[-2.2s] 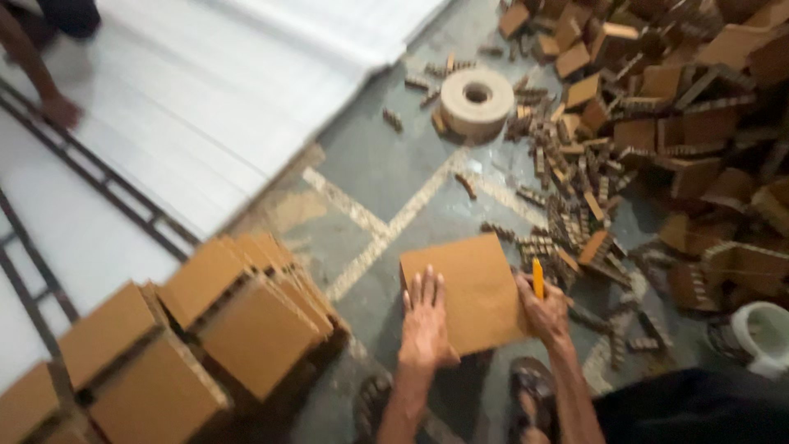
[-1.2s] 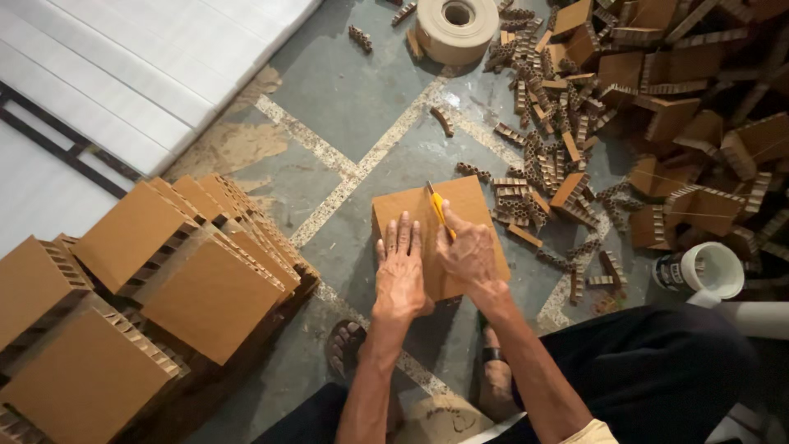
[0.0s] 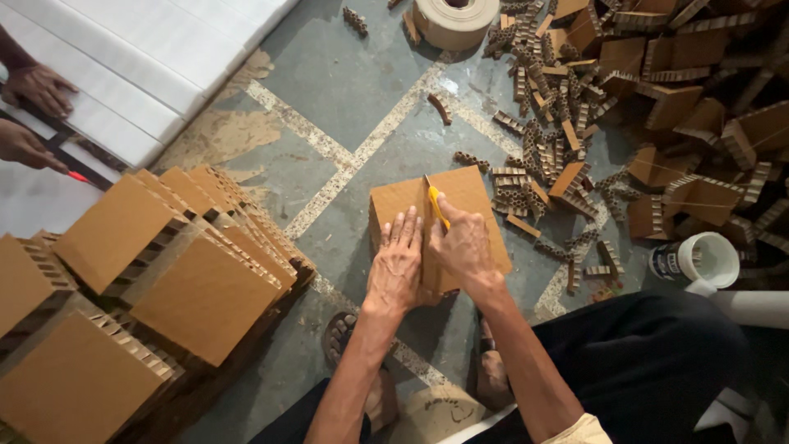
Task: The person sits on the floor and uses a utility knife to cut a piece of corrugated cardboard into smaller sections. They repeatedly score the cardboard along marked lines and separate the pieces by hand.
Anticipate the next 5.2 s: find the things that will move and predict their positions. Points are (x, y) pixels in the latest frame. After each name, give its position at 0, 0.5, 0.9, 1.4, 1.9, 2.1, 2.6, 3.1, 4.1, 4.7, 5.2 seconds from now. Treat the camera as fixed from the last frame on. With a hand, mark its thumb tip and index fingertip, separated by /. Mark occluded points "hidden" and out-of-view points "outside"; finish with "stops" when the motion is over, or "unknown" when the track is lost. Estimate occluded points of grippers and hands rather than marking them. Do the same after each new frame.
yellow utility knife: (439, 207) (462, 285) (463, 316) (450, 224) (445, 216) (445, 214) (445, 214) (444, 208) (452, 225) (471, 269) (482, 298)
left hand: (430, 298)/(415, 220) (434, 300)/(412, 216) (435, 301)/(428, 220) (429, 307)/(428, 228) (424, 303)/(428, 227) (426, 302)/(427, 226) (426, 302)/(428, 226) (429, 303)/(427, 226) (439, 303)/(428, 227) (438, 308)/(430, 228) (441, 310)/(430, 231)
right hand: (437, 222)/(441, 192) (467, 312)/(466, 281) (460, 347)/(469, 310) (448, 237)/(453, 202) (444, 231)/(447, 197) (443, 228)/(446, 194) (444, 229)/(447, 197) (444, 225)/(445, 192) (453, 242)/(452, 210) (469, 288)/(469, 254) (481, 320)/(480, 280)

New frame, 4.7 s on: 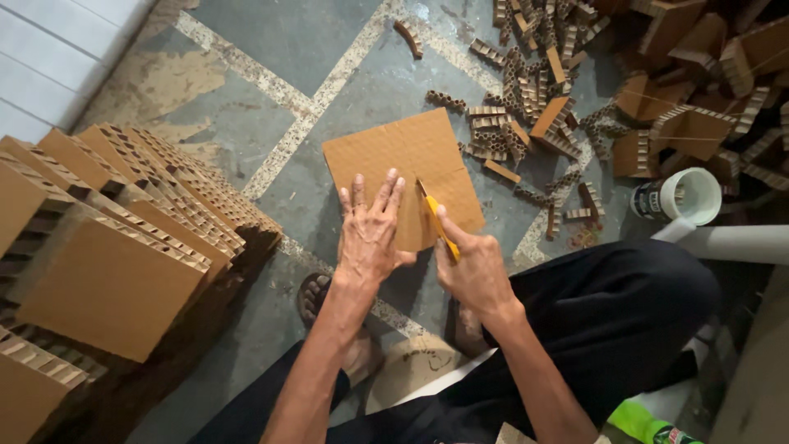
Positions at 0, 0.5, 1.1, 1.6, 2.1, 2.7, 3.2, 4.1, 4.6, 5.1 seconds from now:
yellow utility knife: (440, 222) (452, 252) (461, 281) (459, 281) (494, 298) (427, 178) (424, 165) (423, 158) (420, 152) (429, 172)
left hand: (409, 262)/(397, 178) (412, 264)/(398, 180) (412, 264)/(397, 180) (414, 262)/(399, 179) (414, 261)/(398, 179) (408, 261)/(397, 181) (412, 263)/(401, 181) (398, 239)/(404, 173) (414, 257)/(401, 176) (416, 258)/(401, 177)
right hand: (438, 242)/(438, 206) (451, 275)/(450, 233) (459, 303)/(460, 264) (458, 301)/(459, 262) (501, 329)/(497, 284) (431, 201)/(433, 169) (426, 190)/(427, 154) (420, 180)/(430, 143) (422, 176)/(426, 141) (433, 195)/(433, 163)

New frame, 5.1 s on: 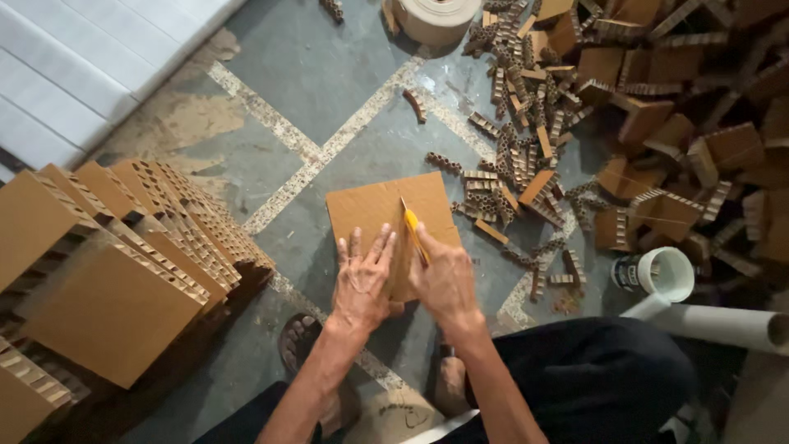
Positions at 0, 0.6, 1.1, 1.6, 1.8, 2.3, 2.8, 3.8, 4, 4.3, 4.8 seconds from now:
yellow utility knife: (415, 232) (439, 342) (488, 310) (496, 291) (488, 293) (496, 316) (475, 272) (449, 268) (449, 268) (437, 243) (436, 231)
brown honeycomb cardboard half-sheet: (399, 268) (399, 268) (399, 268) (407, 268) (403, 271) (416, 288) (395, 281) (394, 293) (388, 267) (324, 246) (48, 327)
left hand: (398, 312)/(389, 232) (400, 309)/(392, 232) (401, 306)/(393, 233) (409, 306)/(400, 236) (405, 310)/(406, 240) (427, 322)/(408, 249) (401, 286)/(395, 267) (415, 318)/(415, 287) (386, 301)/(370, 252) (329, 286)/(272, 226) (87, 349)/outside
right hand: (418, 254)/(420, 223) (435, 350)/(441, 319) (462, 301)/(480, 287) (467, 276)/(474, 267) (461, 283)/(468, 279) (470, 298)/(472, 286) (458, 239)/(453, 245) (469, 249)/(464, 252) (599, 153)/(682, 142) (441, 221)/(441, 208) (430, 223)/(441, 197)

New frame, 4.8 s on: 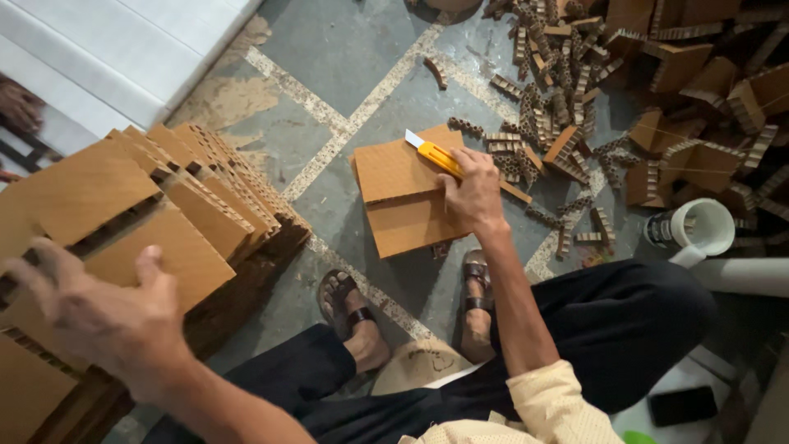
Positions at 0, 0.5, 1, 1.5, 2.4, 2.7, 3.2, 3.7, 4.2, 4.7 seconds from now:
yellow utility knife: (444, 160) (512, 156) (522, 166) (524, 170) (583, 149) (519, 166) (428, 163) (409, 155) (404, 157) (413, 177)
brown honeycomb cardboard half-sheet: (113, 232) (122, 210) stops
brown honeycomb cardboard half-sheet: (409, 168) (425, 156) (435, 185) (428, 192) (321, 141) (299, 152) (336, 165) stops
left hand: (143, 250)/(19, 244) (428, 197)/(403, 118) (447, 195)/(429, 162) (440, 185)/(420, 180) (330, 149)/(291, 118) (309, 155)/(263, 131) (424, 256)/(399, 172) (419, 242)/(401, 174) (418, 244)/(400, 172) (425, 240)/(401, 172)
right hand: (446, 174)/(456, 149) (487, 156)/(494, 148) (484, 170)/(480, 167) (470, 177)/(473, 167) (558, 139)/(571, 147) (498, 174)/(510, 165) (428, 181)/(438, 149) (419, 168)/(422, 145) (418, 169)/(419, 146) (429, 198)/(427, 184)

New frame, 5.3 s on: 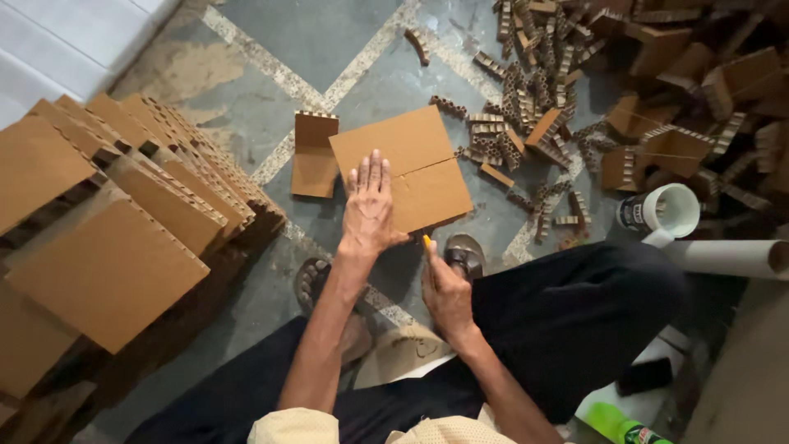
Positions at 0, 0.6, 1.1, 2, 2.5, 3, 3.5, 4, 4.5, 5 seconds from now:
yellow utility knife: (429, 249) (472, 202) (472, 203) (414, 152) (412, 153) (412, 150) (413, 149) (428, 187) (441, 233) (447, 253)
right hand: (427, 268)/(432, 241) (451, 210)/(466, 202) (451, 209)/(463, 199) (413, 164)/(417, 139) (412, 162)/(415, 138) (411, 159)/(416, 134) (410, 157)/(412, 137) (428, 201)/(431, 172) (439, 242)/(440, 218) (445, 265)/(448, 237)

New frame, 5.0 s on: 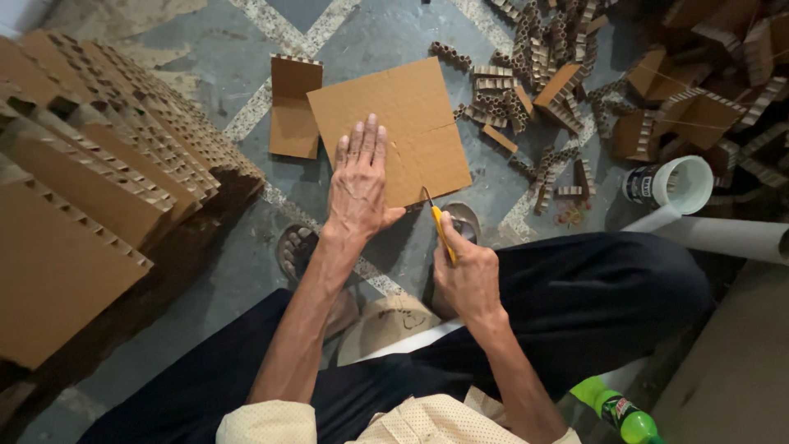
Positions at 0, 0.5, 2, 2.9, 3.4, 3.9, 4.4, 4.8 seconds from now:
yellow utility knife: (441, 231) (439, 170) (436, 205) (493, 204) (498, 227) (431, 141) (389, 142) (389, 142)
brown honeycomb cardboard half-sheet: (398, 170) (398, 170) (398, 170) (406, 169) (426, 197) (380, 290) (361, 275) (373, 296)
left hand: (399, 213)/(378, 127) (402, 215)/(381, 129) (402, 212)/(382, 126) (406, 208)/(390, 140) (419, 216)/(393, 161) (375, 283)/(356, 286) (377, 281)/(354, 282) (405, 321)/(386, 289)
right hand: (439, 244)/(443, 213) (437, 183)/(446, 147) (438, 217)/(436, 187) (478, 181)/(488, 177) (478, 209)/(486, 207) (437, 153)/(433, 120) (397, 262)/(384, 240) (397, 294)/(388, 269)

